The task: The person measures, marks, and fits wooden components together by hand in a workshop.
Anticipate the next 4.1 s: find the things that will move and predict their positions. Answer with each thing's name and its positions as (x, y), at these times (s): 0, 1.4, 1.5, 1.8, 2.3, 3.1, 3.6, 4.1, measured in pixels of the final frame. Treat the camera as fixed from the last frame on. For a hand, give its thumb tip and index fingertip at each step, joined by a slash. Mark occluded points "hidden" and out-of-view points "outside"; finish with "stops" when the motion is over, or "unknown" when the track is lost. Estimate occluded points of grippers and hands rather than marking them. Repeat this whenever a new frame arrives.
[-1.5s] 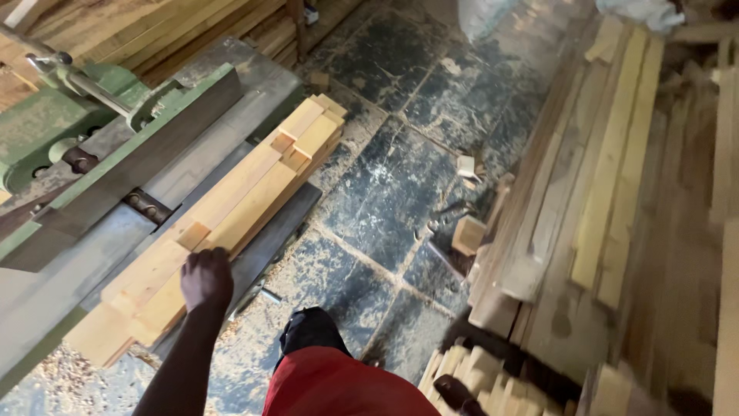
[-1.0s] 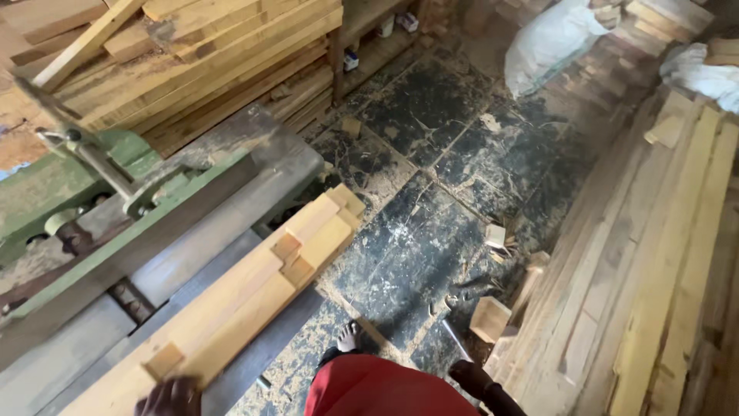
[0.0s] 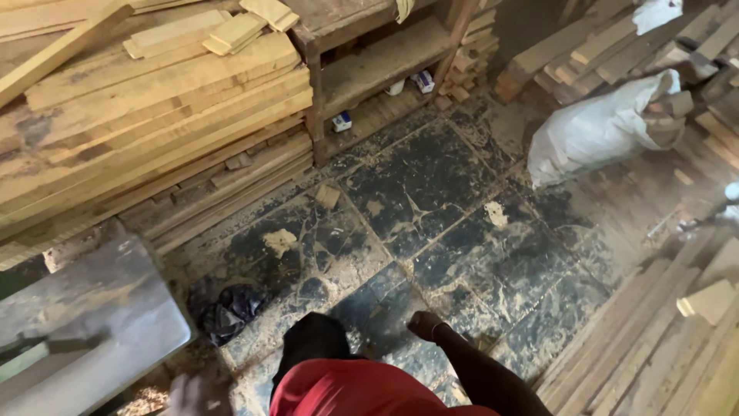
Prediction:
wooden marking gauge: hidden hidden hidden hidden (415, 35) (438, 45) outside (475, 3)
left hand: (235, 364)/(233, 350) outside outside outside outside (447, 54)/(430, 65) (484, 6)/(465, 9) (450, 118)/(435, 121)
right hand: (403, 323)/(410, 324) (376, 58)/(378, 55) (368, 51)/(370, 46) (368, 52)/(369, 46) (423, 21)/(410, 40) (450, 28)/(425, 48) outside/(466, 13) (508, 12)/(454, 9)

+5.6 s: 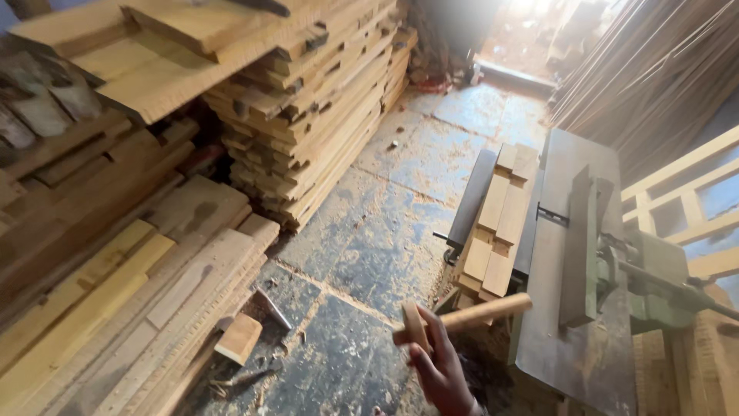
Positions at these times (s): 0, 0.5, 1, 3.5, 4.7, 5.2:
wooden marking gauge: (430, 327) (388, 167) (365, 71) (503, 102) (603, 277) (603, 277)
blue and white tape measure: hidden outside outside hidden (512, 245) (539, 282)
green pen: hidden outside outside hidden (513, 244) (587, 270)
left hand: (300, 244)/(298, 242) (278, 110)/(276, 112) (307, 32)/(305, 35) (417, 116)/(417, 108) (493, 264)/(498, 289) (515, 300)/(522, 315)
right hand: (411, 344)/(415, 309) (389, 215)/(393, 200) (375, 122)/(377, 120) (450, 171)/(471, 144) (508, 271)/(493, 268) (581, 293)/(576, 291)

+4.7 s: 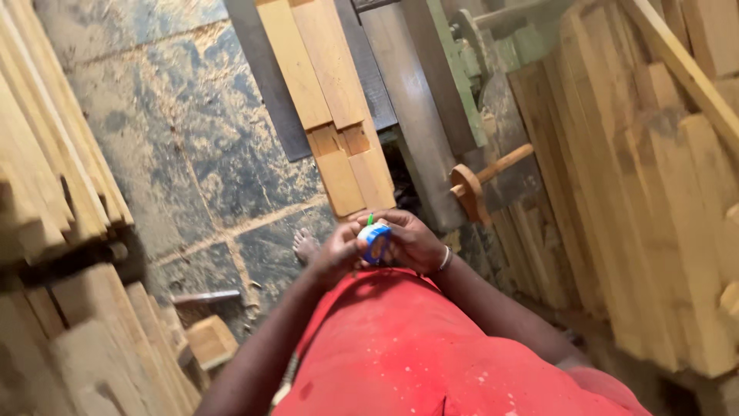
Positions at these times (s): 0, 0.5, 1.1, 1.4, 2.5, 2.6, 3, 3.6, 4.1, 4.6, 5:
blue and white tape measure: (373, 242) (440, 241) (392, 251) (354, 234) (388, 201) (385, 200) (386, 195) (389, 194) (391, 194) stops
green pen: (371, 221) (493, 190) (414, 214) (441, 183) (468, 161) (469, 160) (450, 185) (452, 197) (446, 191) stops
left hand: (364, 245)/(386, 237) (411, 236)/(424, 232) (389, 227)/(375, 208) (346, 217)/(337, 205) (367, 187)/(368, 192) stops
right hand: (383, 220)/(364, 223) (467, 153)/(461, 155) (384, 213)/(386, 210) (411, 180)/(414, 176) (440, 154)/(440, 144) (450, 153)/(446, 138) (443, 185)/(429, 184) (419, 185)/(414, 181) (407, 188)/(407, 186) stops

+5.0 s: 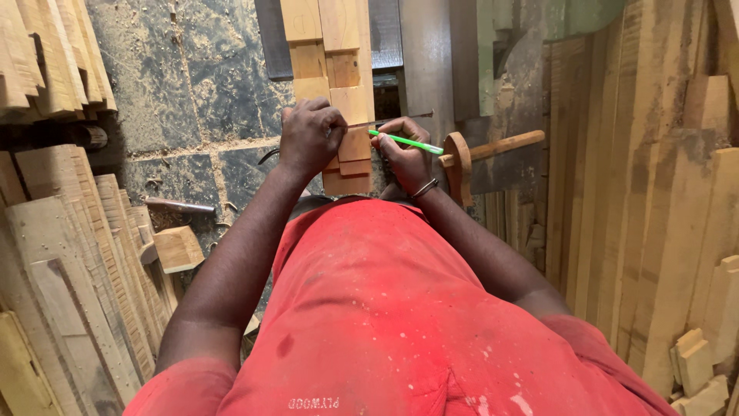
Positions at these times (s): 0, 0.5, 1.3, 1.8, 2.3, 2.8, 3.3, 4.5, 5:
left hand: (341, 126)/(339, 131) (341, 126)/(339, 129) (341, 126)/(338, 130) (342, 126)/(339, 129) (340, 125)/(337, 130) (341, 127)/(337, 129) (339, 128)/(335, 132) (334, 117)/(328, 95) (334, 117)/(330, 99)

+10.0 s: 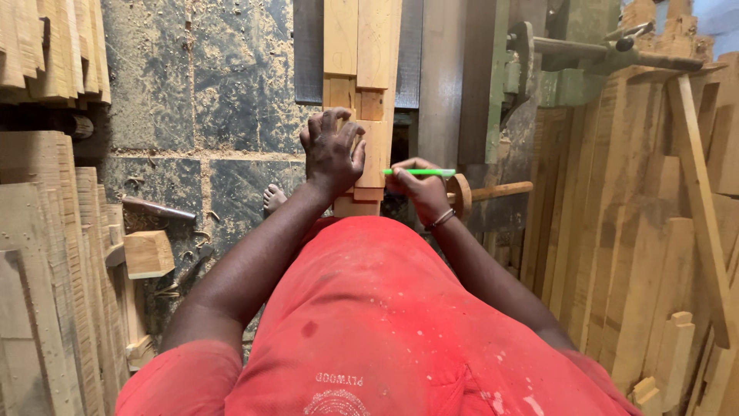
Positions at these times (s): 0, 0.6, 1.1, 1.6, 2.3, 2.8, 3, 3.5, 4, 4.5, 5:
blue and white tape measure: hidden hidden (353, 162) (369, 164) (387, 182) (361, 159) (315, 142) (334, 147) stops
green pen: (419, 172) (427, 193) (498, 143) (496, 141) hidden hidden hidden hidden hidden hidden hidden
left hand: (360, 147)/(359, 134) (363, 148)/(359, 135) (367, 172)/(355, 139) (375, 170)/(376, 139) (396, 174)/(392, 154) (372, 158)/(367, 149) (321, 140)/(321, 142) (337, 146)/(336, 145) stops
right hand: (398, 169)/(395, 169) (412, 190)/(409, 193) (502, 158)/(487, 178) (494, 149)/(496, 150) (400, 176)/(396, 170) (406, 159)/(418, 165) (468, 141)/(473, 142) (406, 144)/(405, 144) (396, 150)/(396, 151) stops

